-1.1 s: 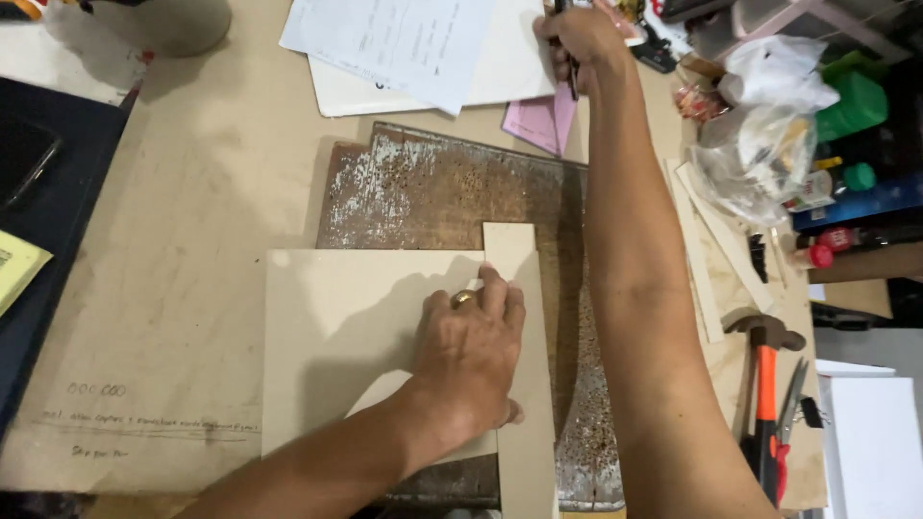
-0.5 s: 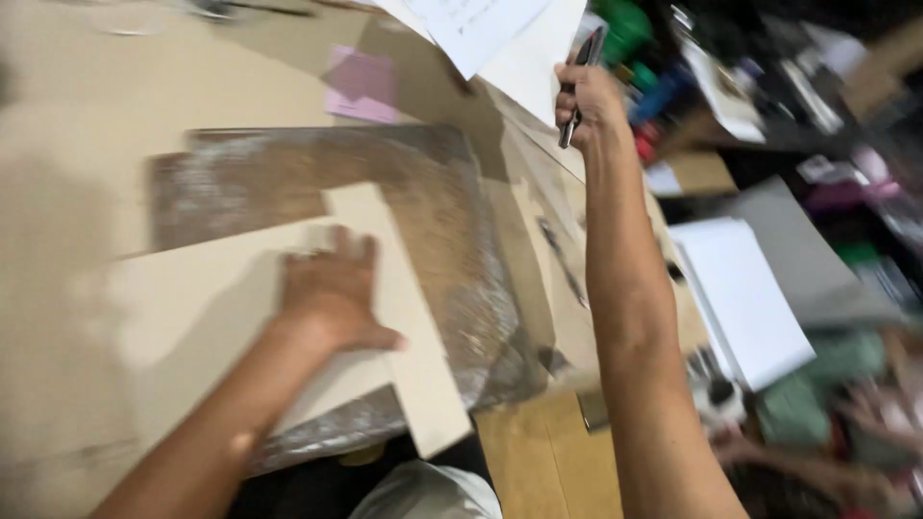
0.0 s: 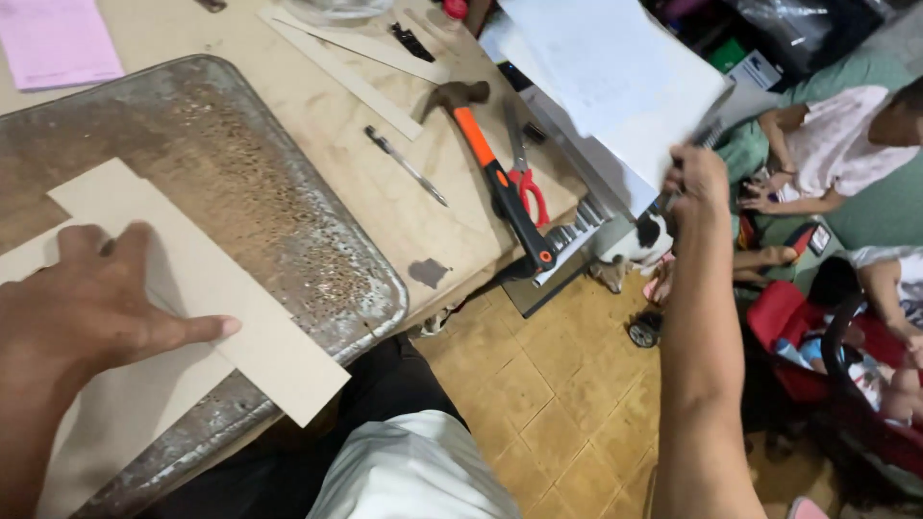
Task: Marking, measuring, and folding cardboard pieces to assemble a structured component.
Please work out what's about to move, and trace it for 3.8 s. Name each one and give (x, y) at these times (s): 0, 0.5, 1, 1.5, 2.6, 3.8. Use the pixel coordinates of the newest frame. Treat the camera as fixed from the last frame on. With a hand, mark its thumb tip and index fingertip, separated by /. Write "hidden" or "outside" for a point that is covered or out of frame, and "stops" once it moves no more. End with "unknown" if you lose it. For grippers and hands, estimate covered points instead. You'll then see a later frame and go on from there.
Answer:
stack of white paper sheets: (606, 79) (624, 138) (612, 121) stops
black utility knife: (688, 163) (665, 217) (625, 205) (553, 185) (422, 257) (232, 231)
left hand: (237, 323)/(138, 250) (242, 316)/(135, 232) (243, 320)/(145, 232) (218, 328)/(130, 251) (225, 331)/(130, 219) (222, 334)/(129, 214)
right hand: (671, 148)/(684, 151) (654, 197)/(661, 212) (644, 188)/(652, 202) (570, 174)/(544, 167) (419, 278)/(404, 250) (247, 259)/(232, 206)

